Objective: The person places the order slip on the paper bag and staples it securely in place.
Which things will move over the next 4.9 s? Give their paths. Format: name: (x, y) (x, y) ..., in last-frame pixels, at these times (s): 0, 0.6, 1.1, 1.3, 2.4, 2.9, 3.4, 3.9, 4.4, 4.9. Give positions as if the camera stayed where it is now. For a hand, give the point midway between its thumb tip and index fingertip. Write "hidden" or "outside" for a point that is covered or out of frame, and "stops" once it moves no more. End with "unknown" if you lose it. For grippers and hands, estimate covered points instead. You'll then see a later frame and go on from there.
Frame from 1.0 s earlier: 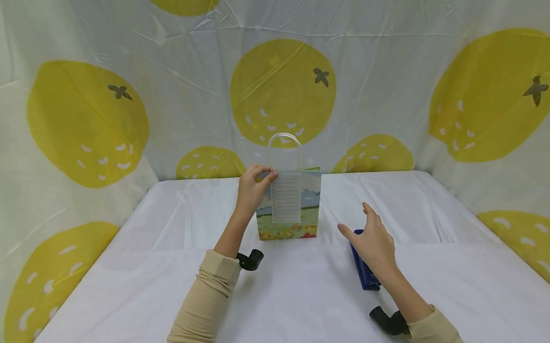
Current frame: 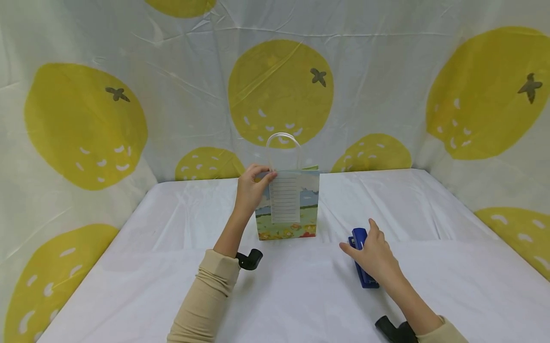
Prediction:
blue stapler: (363, 258) (363, 258) (362, 257) (362, 257) (362, 257) (359, 252) (347, 248) (345, 247) (343, 241) (343, 231)
right hand: (364, 234) (367, 247) (368, 255) (370, 258) (375, 260) (371, 254) (356, 248) (355, 239) (352, 241) (357, 228)

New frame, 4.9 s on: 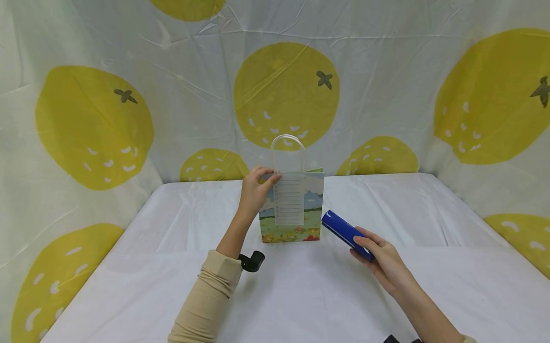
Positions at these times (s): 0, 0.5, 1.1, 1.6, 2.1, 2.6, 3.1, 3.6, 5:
blue stapler: (348, 235) (353, 227) (347, 224) (348, 223) (348, 215) (344, 198) (345, 188) (346, 180) (348, 153)
right hand: (362, 232) (370, 221) (366, 216) (367, 214) (362, 205) (357, 190) (351, 181) (352, 172) (345, 145)

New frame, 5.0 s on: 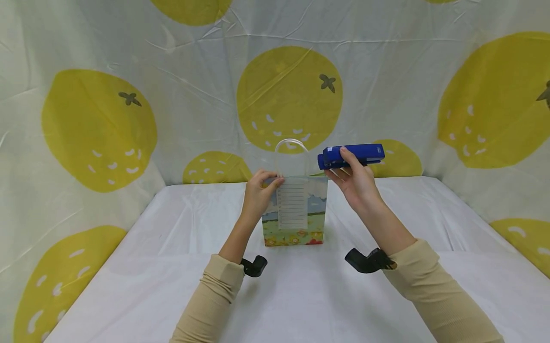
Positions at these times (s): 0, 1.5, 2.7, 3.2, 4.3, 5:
blue stapler: (352, 156) (325, 143) (302, 153) (297, 160) (292, 161) (292, 161)
right hand: (349, 148) (327, 143) (306, 154) (300, 163) stops

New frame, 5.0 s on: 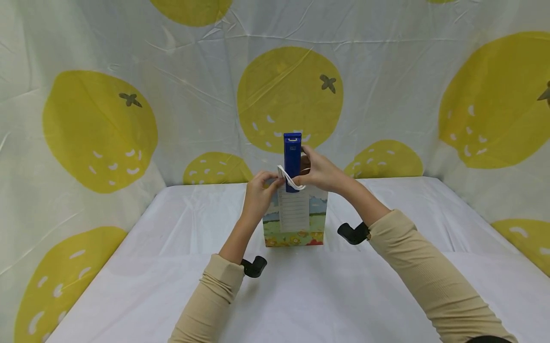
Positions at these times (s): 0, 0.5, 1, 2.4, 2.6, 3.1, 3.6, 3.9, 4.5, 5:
left hand: (289, 180) (292, 178) (298, 187) (297, 184) (297, 184) (299, 184) (299, 185) stops
right hand: (297, 164) (299, 163) (299, 166) (298, 179) (297, 178) (298, 177) (298, 177) (300, 178) stops

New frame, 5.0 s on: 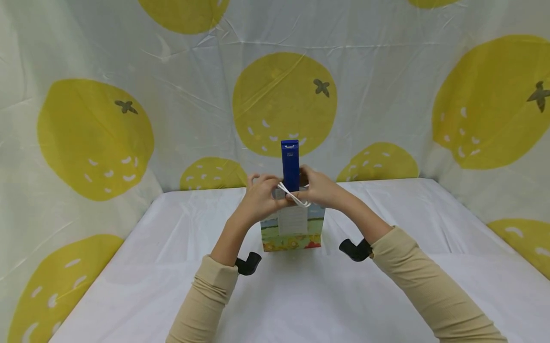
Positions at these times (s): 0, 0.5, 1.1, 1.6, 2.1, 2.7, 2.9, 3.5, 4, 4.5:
blue stapler: (290, 168) (289, 166) (292, 161) (296, 156) (306, 151) (323, 146) (328, 146) (339, 147) (349, 151) (358, 165)
left hand: (297, 191) (297, 192) (297, 189) (296, 188) (294, 187) (291, 184) (290, 185) (287, 183) (281, 179) (274, 179)
right hand: (295, 185) (295, 183) (297, 177) (301, 170) (306, 163) (321, 153) (326, 152) (337, 149) (344, 152) (351, 164)

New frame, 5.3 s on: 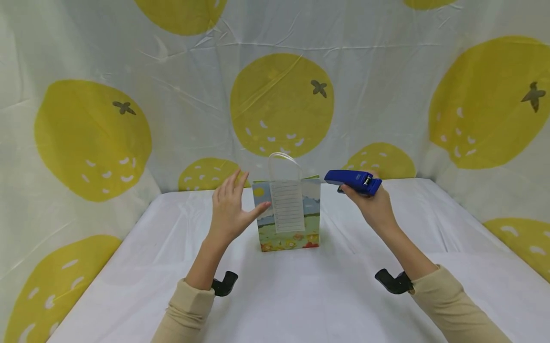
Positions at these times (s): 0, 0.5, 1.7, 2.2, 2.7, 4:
blue stapler: (353, 181) (356, 192) (367, 214) (368, 224) (372, 229) (375, 252)
left hand: (263, 187) (261, 192) (256, 203) (255, 208) (254, 215) unknown
right hand: (356, 181) (361, 194) (379, 204) (380, 217) (386, 225) (388, 256)

